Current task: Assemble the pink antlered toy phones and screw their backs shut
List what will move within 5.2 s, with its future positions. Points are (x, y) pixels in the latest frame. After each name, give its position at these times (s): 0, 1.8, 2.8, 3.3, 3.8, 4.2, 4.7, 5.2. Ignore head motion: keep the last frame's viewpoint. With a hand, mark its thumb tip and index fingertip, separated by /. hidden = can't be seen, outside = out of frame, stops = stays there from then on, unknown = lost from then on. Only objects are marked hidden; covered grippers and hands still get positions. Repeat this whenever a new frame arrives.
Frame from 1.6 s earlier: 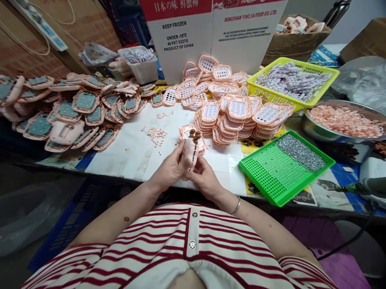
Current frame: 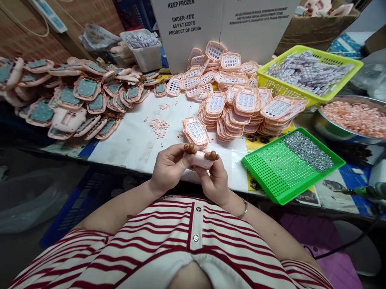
pink antlered toy phone body: (200, 159) (225, 172) (255, 186) (257, 188) stops
grey electric screwdriver: (374, 193) hidden outside hidden outside outside outside outside
left hand: (196, 153)/(197, 148) (227, 167)/(233, 160) (268, 180)/(268, 178) (272, 190)/(269, 181) (275, 191)/(272, 182) (275, 192)/(271, 185) stops
right hand: (198, 168)/(201, 153) outside (337, 191)/(344, 183) outside (345, 196)/(320, 173) outside (339, 190)/(346, 183) outside

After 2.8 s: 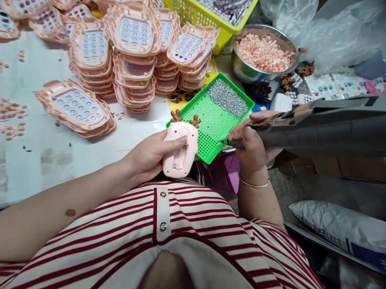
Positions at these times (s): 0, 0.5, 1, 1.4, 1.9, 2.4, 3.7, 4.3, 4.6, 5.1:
pink antlered toy phone body: (180, 148) (182, 149) (184, 150) (183, 150) (183, 150) (184, 150) (178, 141) (179, 135) (178, 130) (178, 130)
grey electric screwdriver: (314, 131) hidden hidden hidden (329, 124) hidden hidden (325, 125) hidden hidden
left hand: (190, 137)/(194, 134) (194, 147)/(195, 137) (196, 148)/(197, 137) (198, 148)/(197, 140) (198, 148)/(197, 141) (198, 148)/(197, 142) (191, 134)/(190, 122) (187, 133)/(189, 121) (182, 121)/(185, 117) (183, 121)/(187, 118)

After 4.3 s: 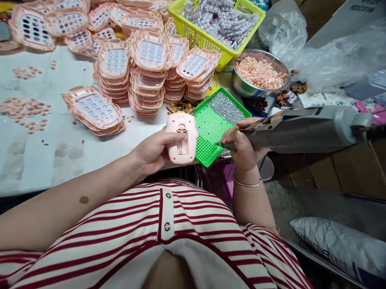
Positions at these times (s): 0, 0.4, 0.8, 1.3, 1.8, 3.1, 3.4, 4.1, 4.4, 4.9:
pink antlered toy phone body: (182, 138) (181, 134) (181, 135) (184, 133) (183, 132) (182, 128) (183, 129) (106, 136) (37, 138) hidden
grey electric screwdriver: (299, 132) (308, 148) hidden hidden (293, 126) hidden hidden hidden hidden hidden
left hand: (189, 137)/(191, 127) (185, 126)/(188, 123) (186, 126)/(190, 124) (190, 128)/(192, 122) (188, 125)/(189, 121) (190, 123)/(186, 117) (192, 124)/(187, 115) (73, 131)/(120, 115) outside/(39, 120) outside
right hand: (233, 132)/(239, 125) (266, 139)/(264, 132) (242, 160)/(248, 143) (234, 162)/(235, 146) (233, 127)/(234, 120) (183, 162)/(188, 146) (183, 164)/(205, 145) unknown

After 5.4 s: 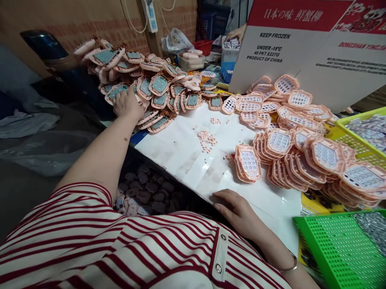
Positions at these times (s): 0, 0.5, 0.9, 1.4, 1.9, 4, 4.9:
pink antlered toy phone body: (138, 103) (153, 105) (216, 163) (215, 193) (216, 176) (262, 198) (264, 214)
pink keypad front shell: (249, 162) (249, 162) (249, 162) (249, 162) (246, 165) (250, 195) hidden
left hand: (149, 107)/(132, 89) (155, 107)/(153, 97) (209, 179)/(204, 172) (209, 180)/(215, 173) (211, 169)/(219, 162) (248, 186)/(247, 168) (253, 205)/(248, 190)
right hand: (214, 203)/(210, 197) (219, 208)/(214, 201) (225, 172)/(218, 167) (227, 178)/(221, 173) (240, 169)/(254, 159) (237, 213)/(243, 184) (244, 217)/(239, 191)

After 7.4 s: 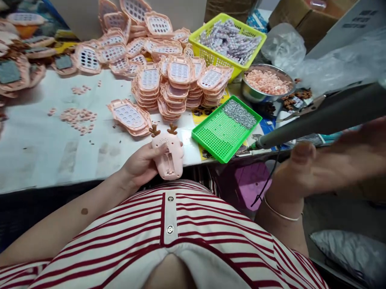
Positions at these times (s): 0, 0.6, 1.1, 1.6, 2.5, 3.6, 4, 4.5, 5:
grey electric screwdriver: (326, 119) (316, 129) (304, 127) (313, 129) hidden (305, 122) (309, 123) (297, 116) (315, 129)
pink antlered toy phone body: (168, 155) (195, 155) (198, 154) (205, 155) stops
left hand: (172, 143)/(177, 139) (201, 148)/(203, 145) (206, 148)/(207, 144) (216, 148)/(216, 147) (219, 153)/(217, 151) (218, 152)/(217, 150) (219, 151)/(217, 149) (223, 152)/(219, 151) (221, 155)/(219, 152)
right hand: (294, 144)/(310, 118) (269, 129)/(275, 117) (258, 130)/(263, 120) (286, 128)/(284, 125) unknown

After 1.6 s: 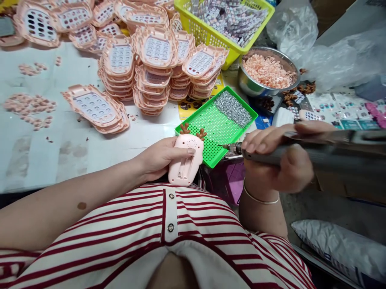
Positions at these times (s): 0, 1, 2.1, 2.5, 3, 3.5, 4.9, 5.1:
grey electric screwdriver: (320, 150) hidden (308, 132) hidden hidden hidden hidden hidden
pink antlered toy phone body: (186, 159) (185, 162) (186, 161) (188, 160) (187, 163) (186, 163) (183, 138) (184, 137)
left hand: (199, 152)/(200, 150) (201, 158)/(200, 154) (201, 156)/(201, 152) (202, 156)/(201, 152) (205, 157)/(202, 155) (202, 162)/(202, 156) (189, 127)/(189, 121) (190, 127)/(189, 121)

